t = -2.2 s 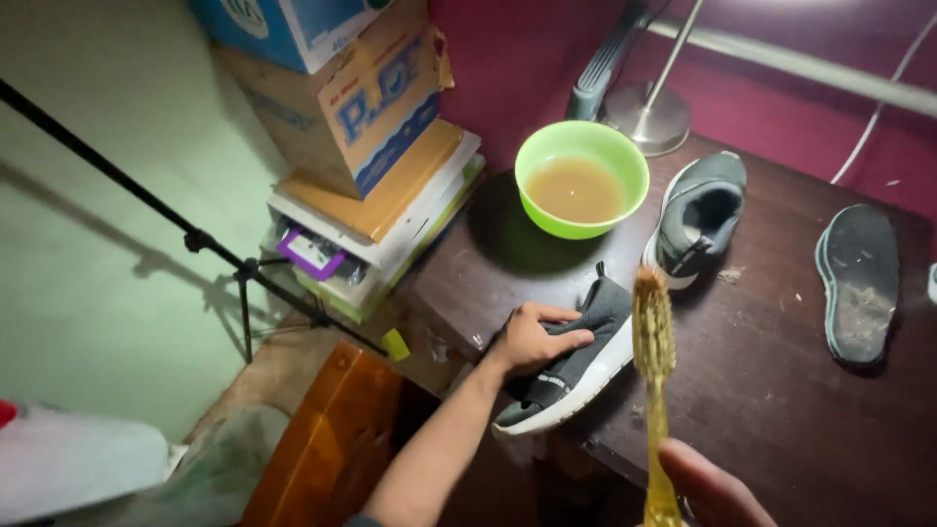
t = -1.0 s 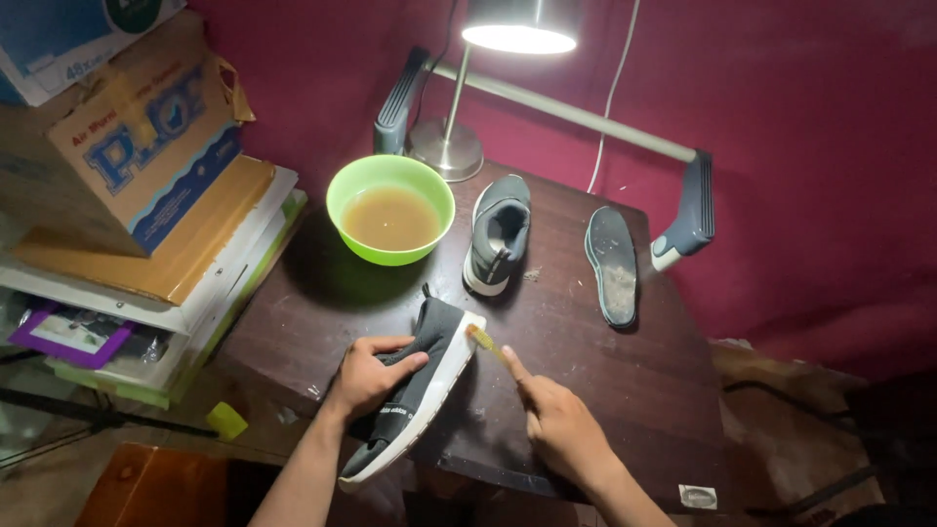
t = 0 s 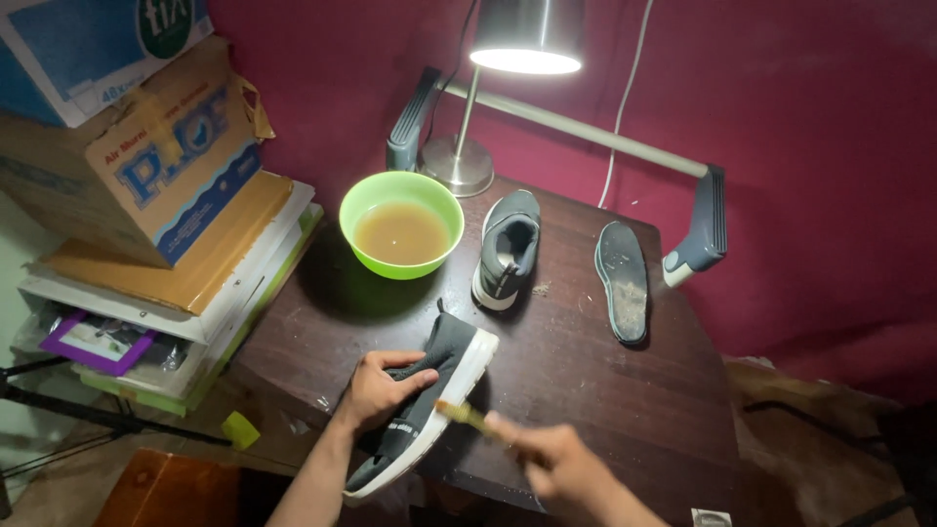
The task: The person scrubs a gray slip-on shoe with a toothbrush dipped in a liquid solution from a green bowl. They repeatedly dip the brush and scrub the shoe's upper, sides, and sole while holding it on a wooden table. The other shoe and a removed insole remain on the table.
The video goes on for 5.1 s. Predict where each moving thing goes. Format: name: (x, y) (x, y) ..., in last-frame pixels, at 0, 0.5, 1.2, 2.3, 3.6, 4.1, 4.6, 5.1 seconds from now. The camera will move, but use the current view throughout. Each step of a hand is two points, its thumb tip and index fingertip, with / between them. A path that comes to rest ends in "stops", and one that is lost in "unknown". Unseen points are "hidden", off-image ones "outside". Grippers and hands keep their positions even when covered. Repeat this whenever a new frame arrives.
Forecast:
yellow toothbrush: (485, 426) (486, 432) (525, 354) (486, 434) (413, 510) (451, 476) (522, 387) (496, 400)
right hand: (533, 437)/(490, 406) (541, 445)/(496, 415) (546, 394)/(520, 367) (524, 469)/(484, 429) outside/(438, 490) (489, 526)/(465, 475) (545, 426)/(521, 399) (538, 414)/(507, 391)

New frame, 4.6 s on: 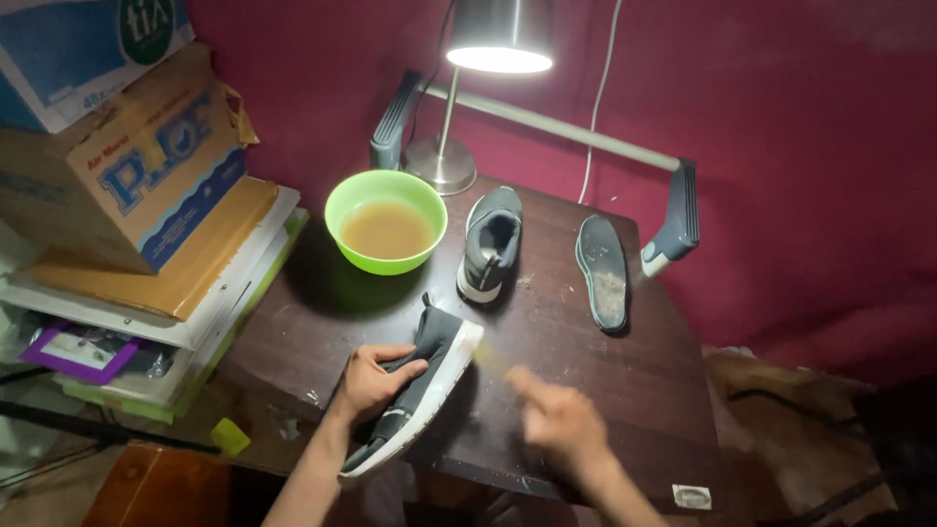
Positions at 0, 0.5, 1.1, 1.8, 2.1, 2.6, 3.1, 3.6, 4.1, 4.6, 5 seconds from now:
gray slip-on shoe with white sole: (417, 385) (418, 382) (416, 387) (445, 376) (436, 378) (383, 375) (385, 390) (380, 382) (403, 377) (411, 373) (406, 395)
yellow toothbrush: (507, 373) (482, 386) (530, 342) (551, 382) (543, 391) (522, 413) (470, 403) (457, 407) (509, 396) (501, 414) (453, 449)
left hand: (425, 363)/(415, 350) (425, 362)/(415, 349) (425, 361)/(415, 347) (437, 369)/(439, 344) (430, 371)/(434, 346) (461, 407)/(440, 359) (450, 369)/(438, 368) (427, 352)/(416, 361) (402, 352)/(406, 355) (404, 377)/(418, 382) (359, 390)/(380, 398)
right hand: (529, 410)/(506, 384) (522, 398)/(492, 377) (546, 370)/(528, 355) (591, 414)/(566, 380) (589, 415)/(558, 383) (529, 463)/(529, 409) (469, 472)/(479, 408) (472, 476)/(468, 414) (513, 452)/(517, 400) (510, 468)/(516, 422) (468, 494)/(471, 454)

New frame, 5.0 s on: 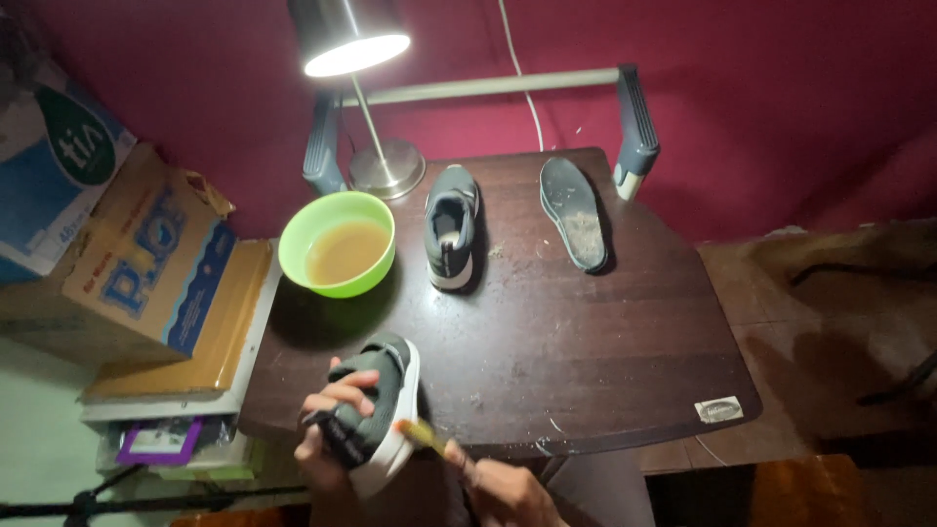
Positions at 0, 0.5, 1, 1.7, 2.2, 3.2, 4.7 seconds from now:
gray slip-on shoe with white sole: (370, 414) (356, 433) (356, 429) (340, 433) (336, 440) (328, 446) (394, 417)
yellow toothbrush: (441, 446) (412, 469) (396, 489) (448, 393) (452, 398) (438, 408) (515, 419)
left hand: (318, 426)/(348, 424) (265, 464)/(304, 462) (275, 458)/(308, 462) (236, 455)/(271, 460) (229, 465)/(266, 466) (222, 480)/(253, 478) (471, 430)/(463, 367)
right hand: (470, 482)/(454, 447) (441, 504)/(419, 467) (452, 468)/(434, 417) (480, 448)/(457, 395) (490, 452)/(457, 398) (476, 455)/(442, 405) (534, 469)/(525, 422)

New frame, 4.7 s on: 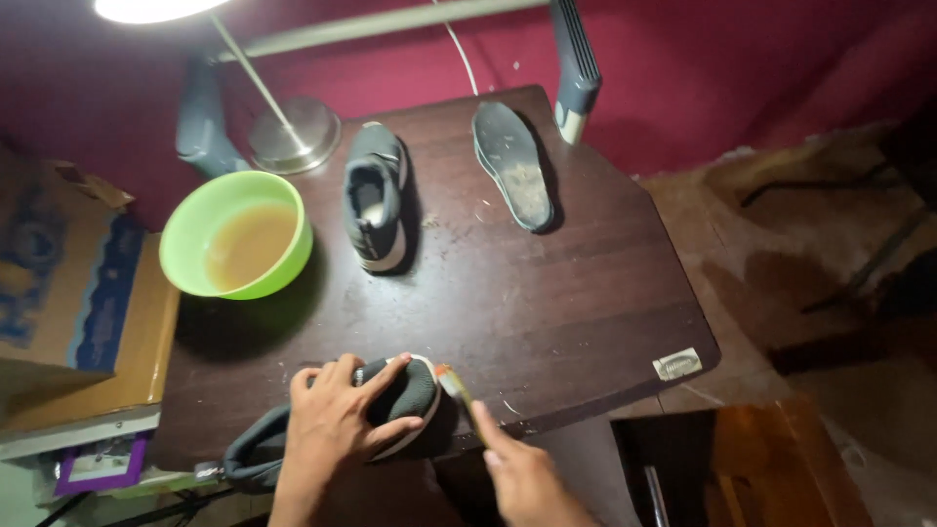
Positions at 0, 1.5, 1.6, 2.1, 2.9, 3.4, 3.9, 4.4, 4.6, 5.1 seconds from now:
gray slip-on shoe with white sole: (329, 425) (337, 418) (336, 419) (337, 418) (280, 455) (276, 463) (282, 456) (286, 451) stops
yellow toothbrush: (467, 403) (452, 383) (458, 394) (446, 388) (431, 478) (413, 473) (432, 428) (415, 492) (423, 470) (411, 500)
left hand: (419, 422)/(403, 355) (423, 414)/(419, 373) (421, 415)/(417, 373) (423, 413)/(418, 373) (377, 466)/(364, 456) (381, 490)/(353, 479) (359, 494)/(355, 479) (339, 514)/(355, 479) (337, 523)/(360, 478) (343, 514)/(364, 479)
right hand: (491, 453)/(478, 404) (476, 443)/(460, 389) (486, 457)/(468, 405) (471, 439)/(455, 395) (463, 499)/(440, 474) (437, 504)/(404, 469) (440, 423)/(456, 488) (454, 511)/(422, 487) (455, 498)/(422, 462) (459, 518)/(422, 496)

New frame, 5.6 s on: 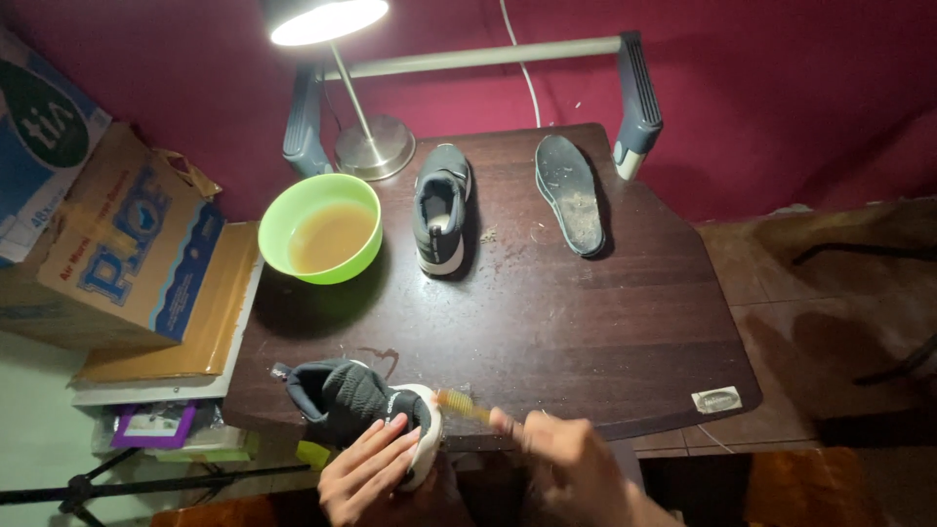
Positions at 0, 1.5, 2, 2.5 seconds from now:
gray slip-on shoe with white sole: (362, 410) (338, 462) (333, 461) (321, 456)
yellow toothbrush: (485, 414) (453, 464) (452, 465) hidden
left hand: (415, 475)/(421, 450) outside outside outside
right hand: (532, 443)/(497, 416) (476, 526)/(444, 472) (483, 502)/(471, 495) unknown

